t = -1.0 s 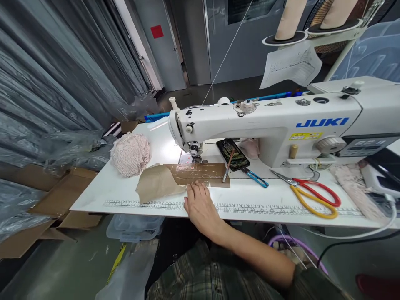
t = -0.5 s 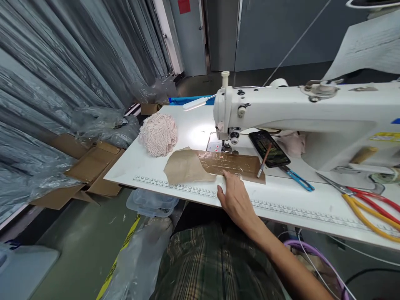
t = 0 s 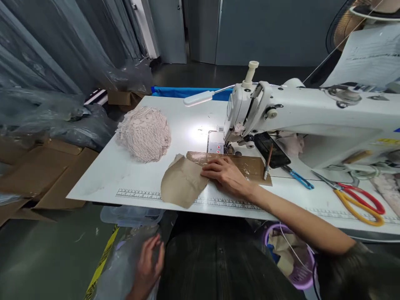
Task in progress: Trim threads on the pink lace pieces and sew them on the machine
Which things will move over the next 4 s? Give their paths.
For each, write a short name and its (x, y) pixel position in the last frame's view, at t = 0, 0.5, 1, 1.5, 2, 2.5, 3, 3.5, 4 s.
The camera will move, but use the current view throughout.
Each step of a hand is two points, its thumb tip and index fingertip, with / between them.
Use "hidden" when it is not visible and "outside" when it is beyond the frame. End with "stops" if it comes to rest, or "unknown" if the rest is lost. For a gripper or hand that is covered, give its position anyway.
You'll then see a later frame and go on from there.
beige fabric piece: (183, 181) (195, 167) (202, 162) (204, 170) (201, 175) (205, 169) (207, 156) (210, 156) (201, 159)
left hand: (161, 240)/(163, 229) (208, 172)/(208, 158) (216, 153)/(215, 147) (215, 150)/(212, 153) (211, 145)/(208, 151) (199, 136)/(200, 142) (198, 121)/(198, 125) (193, 176)/(214, 171) (192, 147)/(189, 151)
right hand: (210, 175)/(200, 175) (222, 166)/(213, 163) (223, 174)/(213, 171) (222, 178)/(218, 175) (219, 180)/(211, 173) (220, 181)/(216, 181) (220, 176)/(214, 169) (220, 181)/(216, 169) (225, 181)/(216, 155)

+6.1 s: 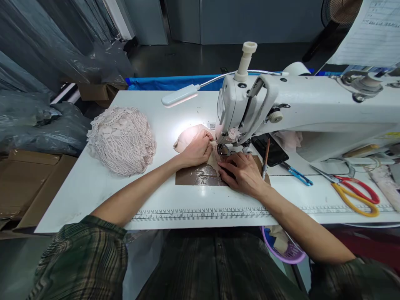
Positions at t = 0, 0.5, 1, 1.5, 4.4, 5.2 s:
beige fabric piece: (193, 142) (193, 139) (197, 133) (199, 123) (204, 122) (204, 122)
pink lace piece: hidden hidden hidden hidden (116, 144) (203, 189)
left hand: (212, 146)/(210, 151) (211, 144)/(210, 149) (214, 151)/(211, 154) (210, 140)/(211, 138) (110, 123)/(104, 124) (210, 167)/(210, 160)
right hand: (221, 171)/(218, 165) (221, 172)/(218, 164) (223, 170)/(218, 161) (224, 171)/(219, 161) (261, 218)/(250, 211) (221, 175)/(222, 166)

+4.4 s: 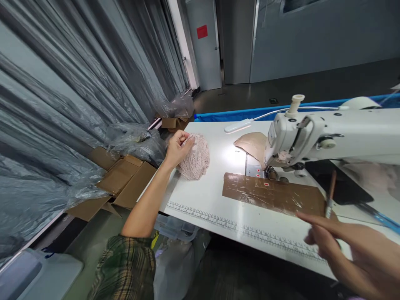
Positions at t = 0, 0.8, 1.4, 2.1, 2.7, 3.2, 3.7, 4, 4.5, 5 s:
pink lace piece: (193, 152) (249, 203) (288, 204) (288, 197) (251, 192) (214, 184) (234, 184) (258, 207) (261, 201) (256, 201)
pink lace piece: hidden hidden hidden hidden hidden (192, 153) (212, 179) (231, 184) (224, 156) (230, 146)
left hand: (194, 139)/(190, 140) (257, 184)/(257, 178) (251, 184)/(254, 185) (265, 206)/(272, 196) (239, 195)/(227, 206) (186, 151)/(183, 147) (231, 164)/(225, 161) (267, 173)/(256, 175) (248, 158)/(241, 161) (248, 158)/(257, 158)
right hand: (316, 236)/(301, 221) (268, 193)/(270, 186) (296, 190)/(294, 192) (279, 176)/(279, 183) (242, 172)/(247, 182) (222, 189)/(218, 183) (236, 203)/(233, 172) (268, 195)/(266, 199) stops

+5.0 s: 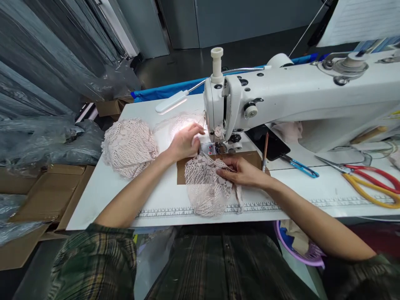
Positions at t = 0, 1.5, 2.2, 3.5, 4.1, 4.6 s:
pink lace piece: (208, 183) (206, 174) (192, 172) stops
left hand: (197, 141)/(205, 138) (209, 167)/(209, 156) (211, 180)/(214, 180) stops
right hand: (216, 173)/(217, 177) (228, 171)/(229, 166) (222, 166)/(212, 162) (224, 170)/(214, 168) (226, 168)/(213, 164) (227, 168)/(214, 163)

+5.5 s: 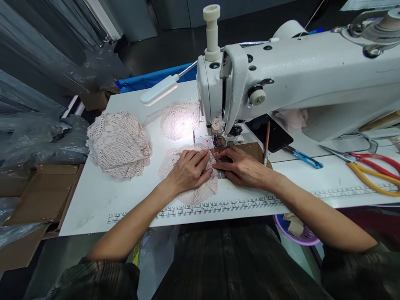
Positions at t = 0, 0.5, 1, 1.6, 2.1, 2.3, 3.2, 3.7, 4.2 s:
pink lace piece: (189, 173) (189, 174) (189, 174) (189, 174) (192, 165) (191, 165) (191, 163) stops
left hand: (210, 170)/(211, 158) (209, 171)/(211, 158) (211, 172)/(211, 157) (211, 172)/(212, 157) (211, 164)/(215, 151) (210, 163)/(215, 150) (210, 162)/(214, 149) stops
right hand: (225, 171)/(213, 168) (224, 170)/(213, 168) (225, 171)/(213, 169) (224, 170)/(213, 168) (224, 166)/(215, 164) (224, 164)/(214, 161) (223, 164)/(214, 160) stops

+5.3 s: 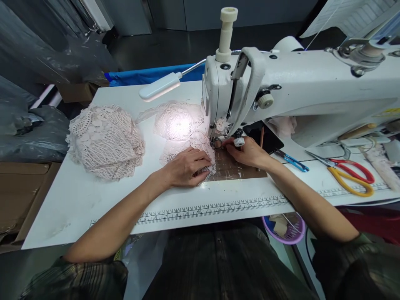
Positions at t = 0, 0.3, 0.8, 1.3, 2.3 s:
right hand: (229, 148)/(222, 149) (229, 151)/(223, 152) (222, 159)/(211, 151) (224, 157)/(213, 149) (224, 162)/(212, 159)

